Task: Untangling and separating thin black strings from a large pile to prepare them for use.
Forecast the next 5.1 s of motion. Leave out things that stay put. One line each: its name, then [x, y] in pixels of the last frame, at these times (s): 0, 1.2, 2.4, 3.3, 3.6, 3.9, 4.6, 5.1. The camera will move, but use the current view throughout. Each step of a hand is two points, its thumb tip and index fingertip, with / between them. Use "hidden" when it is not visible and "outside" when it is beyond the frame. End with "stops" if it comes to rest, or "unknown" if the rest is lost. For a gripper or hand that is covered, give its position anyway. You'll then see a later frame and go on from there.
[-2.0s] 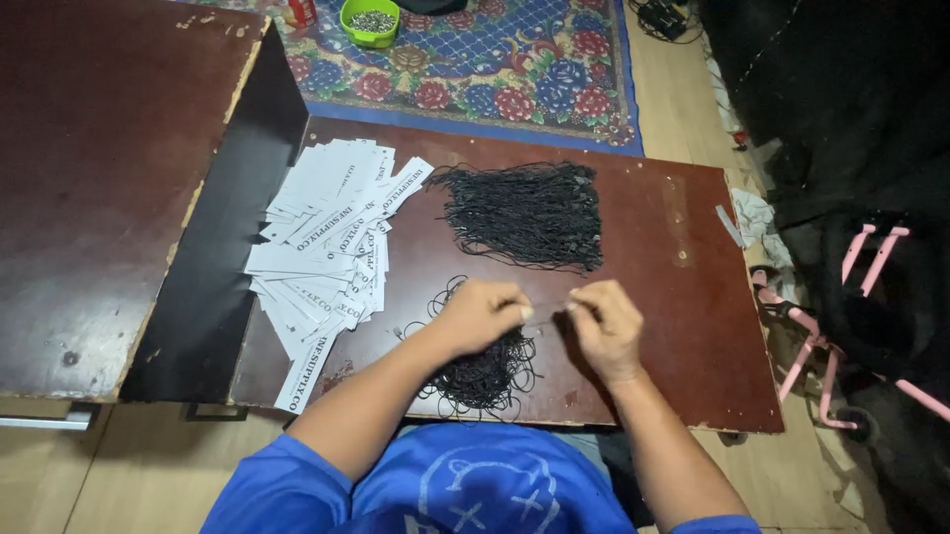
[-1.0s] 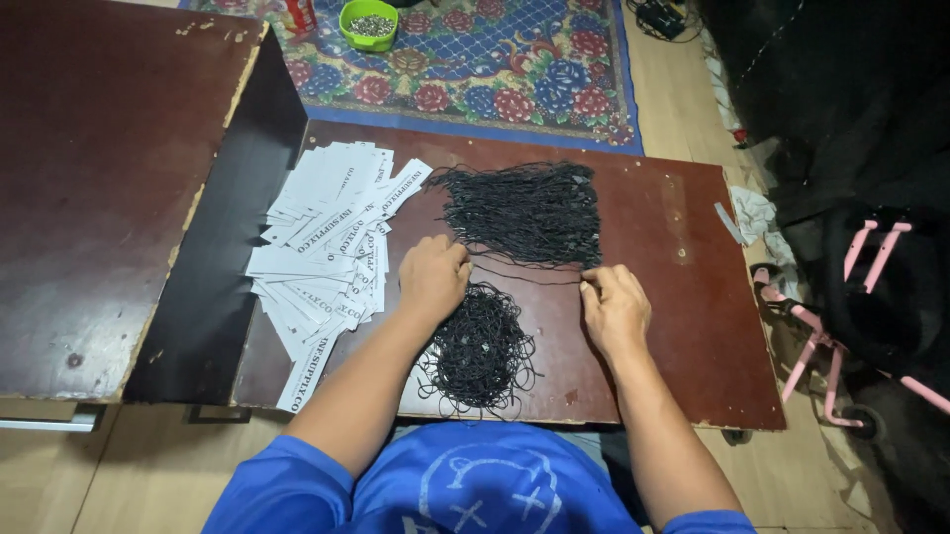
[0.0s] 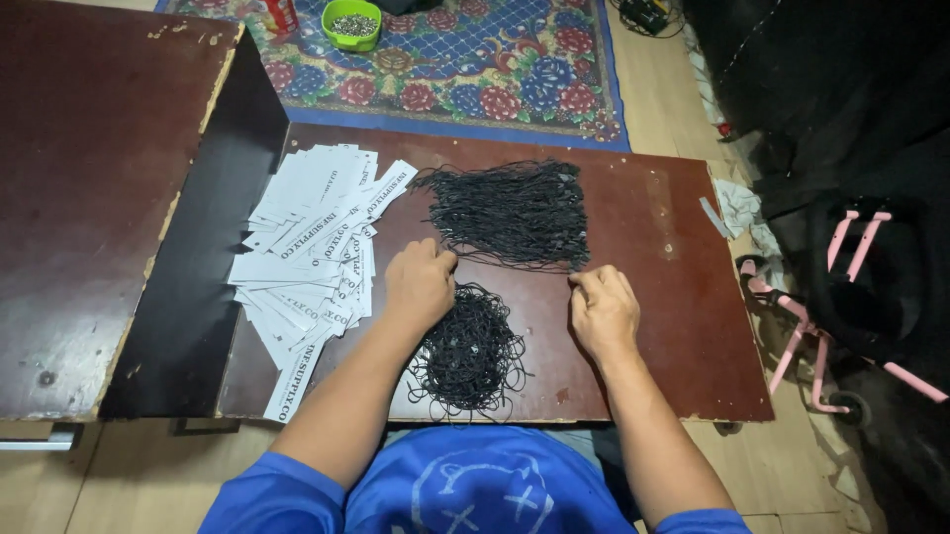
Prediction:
tangled pile of black strings: [469, 350] [486, 368] [491, 367] [486, 354] [482, 348] [487, 363] [475, 351] [463, 351]
thin black string: hidden hidden [525, 316] [521, 314] [524, 310] [528, 311] [525, 297] [533, 290]
left hand: [445, 272]/[452, 266] [496, 298]/[500, 293] [515, 330]/[514, 323] [490, 317]/[498, 318] [462, 292]/[465, 293] [514, 314]/[509, 261] [485, 301]/[492, 301] [485, 314]/[498, 307]
right hand: [579, 286]/[573, 280] [504, 346]/[503, 333] [539, 313]/[541, 309] [539, 316]/[540, 309] [558, 298]/[554, 299] [546, 309]/[546, 301] [562, 294]/[561, 288] [585, 283]/[579, 272]

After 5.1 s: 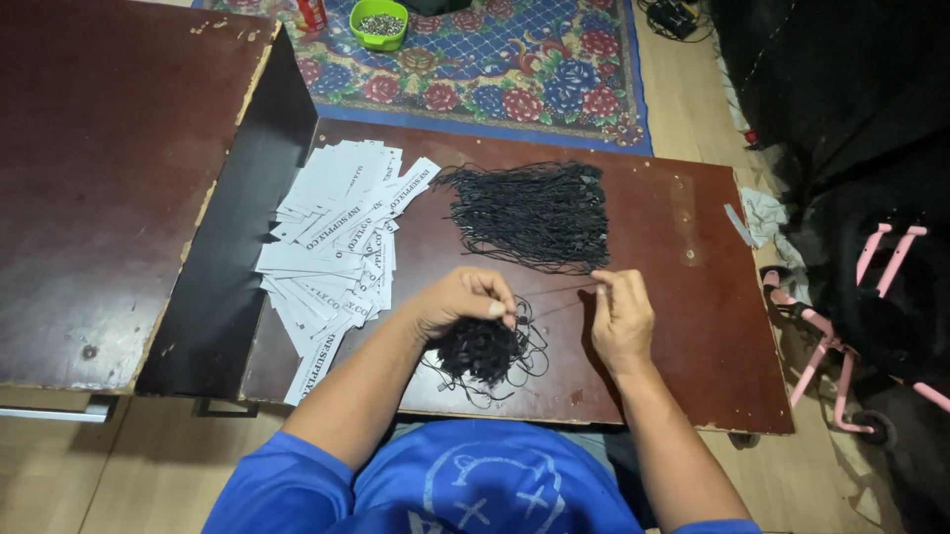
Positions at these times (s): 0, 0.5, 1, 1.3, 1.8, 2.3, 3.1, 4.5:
tangled pile of black strings: [479, 347] [481, 344] [482, 353] [482, 353] [482, 353] [482, 353] [482, 353] [494, 332]
thin black string: [551, 291] [557, 296] [547, 307] [560, 285] [531, 276] [535, 277] [533, 265] hidden
left hand: [502, 312]/[515, 306] [497, 308]/[523, 288] [540, 319]/[544, 274] [529, 300]/[522, 297] [473, 269]/[467, 266] [471, 272]/[480, 270] [475, 271]/[478, 264] [497, 290]/[506, 281]
right hand: [603, 286]/[598, 275] [604, 283]/[607, 275] [567, 307]/[563, 301] [602, 285]/[603, 278] [593, 287]/[595, 282] [607, 291]/[597, 282] [595, 290]/[590, 272] [553, 312]/[551, 297]

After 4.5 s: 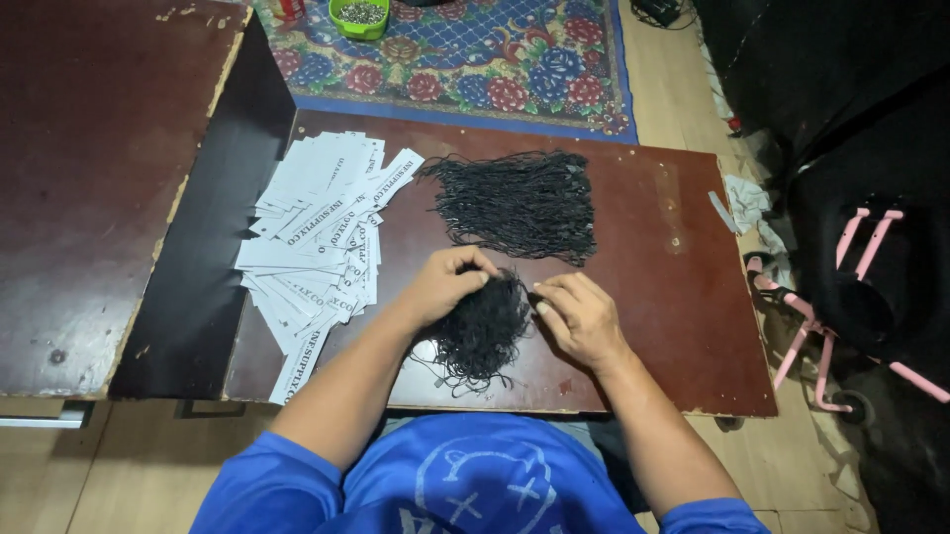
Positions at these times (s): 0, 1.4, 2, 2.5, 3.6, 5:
tangled pile of black strings: [481, 325] [481, 325] [484, 328] [484, 345] [485, 348] [487, 337]
left hand: [485, 282]/[493, 273] [486, 294]/[503, 263] [479, 277]/[509, 268] [546, 331]/[554, 280] [529, 307]/[525, 303] [506, 290]/[511, 255]
right hand: [541, 303]/[539, 288] [538, 309]/[538, 303] [539, 304]/[540, 294] [542, 302]/[542, 295] [535, 309]/[537, 299] [573, 290]/[566, 279]

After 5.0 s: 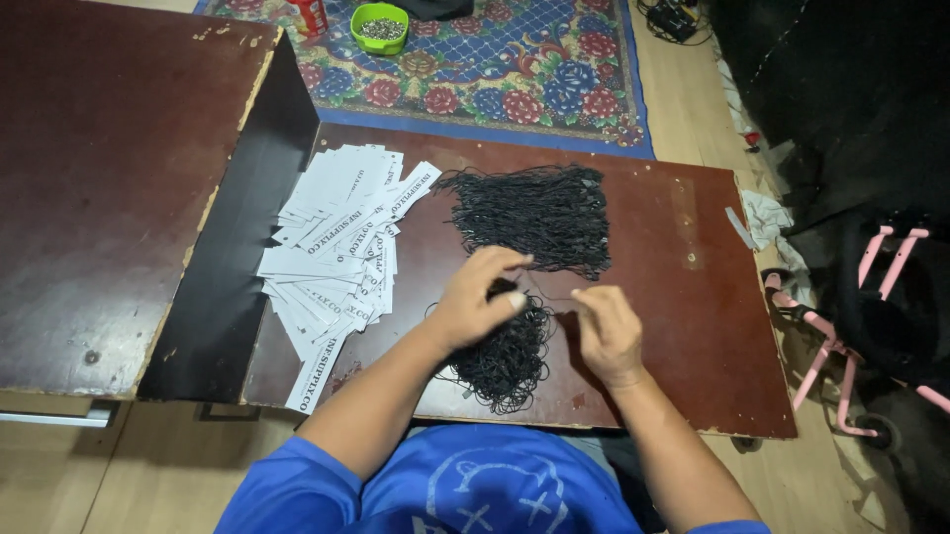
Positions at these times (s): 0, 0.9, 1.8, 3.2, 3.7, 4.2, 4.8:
thin black string: [548, 297] [547, 321] [532, 278] stops
left hand: [519, 303]/[525, 269] [553, 340]/[559, 314] [474, 270]/[468, 270] [465, 272]/[472, 269] stops
right hand: [586, 305]/[580, 293] [560, 320]/[556, 317] [595, 288]/[593, 282] [589, 303]/[588, 301] [594, 301]/[591, 297] stops

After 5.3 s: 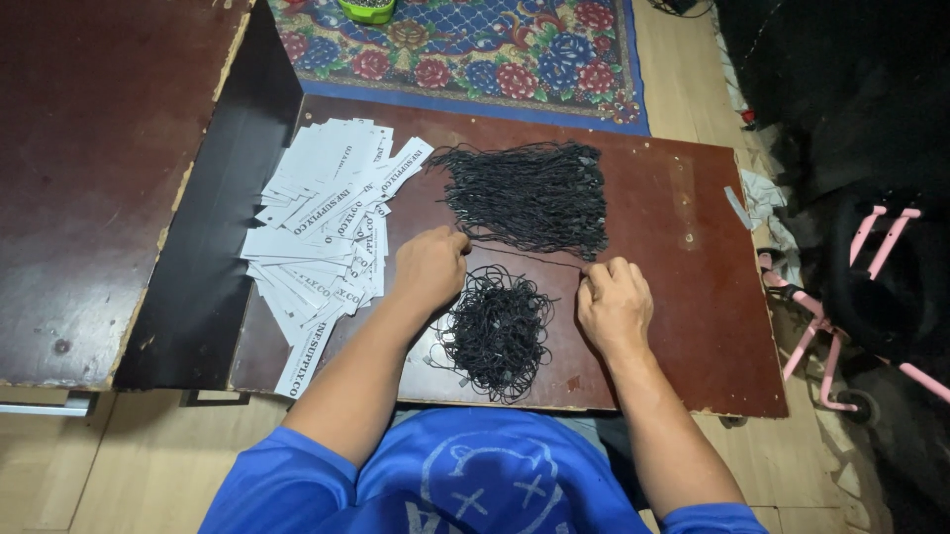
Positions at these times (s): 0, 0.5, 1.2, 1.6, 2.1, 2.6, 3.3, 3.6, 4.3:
tangled pile of black strings: [496, 332] [496, 332] [496, 332] [497, 338] [496, 336] [496, 334] [497, 347] [497, 348] [501, 354]
left hand: [456, 254]/[465, 251] [460, 254]/[465, 250] [476, 250]/[476, 240] [511, 278]/[510, 257] [501, 266]/[503, 251] [484, 246]/[486, 221] [517, 320]/[516, 296] [523, 315]/[513, 291] [529, 306]/[526, 296]
right hand: [587, 279]/[585, 275] [590, 278]/[587, 265] [578, 276]/[575, 261] [545, 295]/[546, 267] [554, 291]/[554, 272] [556, 292]/[553, 279] [535, 311]/[539, 299] [540, 304]/[546, 300] [550, 302]/[548, 290]

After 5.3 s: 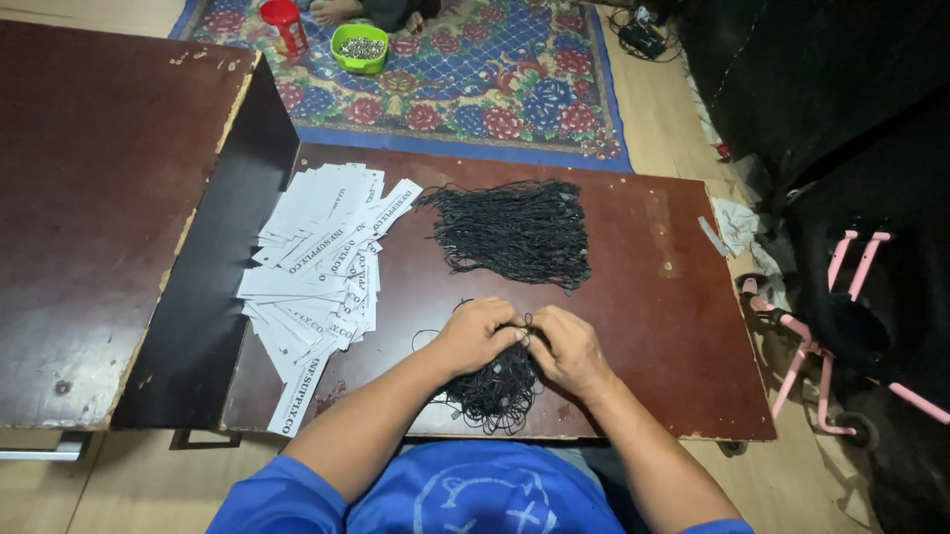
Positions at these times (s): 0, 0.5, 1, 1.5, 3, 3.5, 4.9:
thin black string: [527, 322] [530, 319] [537, 318] [534, 294] [509, 289] stops
left hand: [519, 335]/[519, 326] [524, 331]/[530, 296] [538, 331]/[537, 301] [492, 289]/[490, 294] [441, 300]/[445, 290] [447, 304]/[455, 289] [457, 296]/[457, 276]
right hand: [527, 333]/[531, 322] [539, 332]/[539, 321] [545, 324]/[548, 316] [582, 298]/[586, 296] [578, 308]/[575, 299] stops

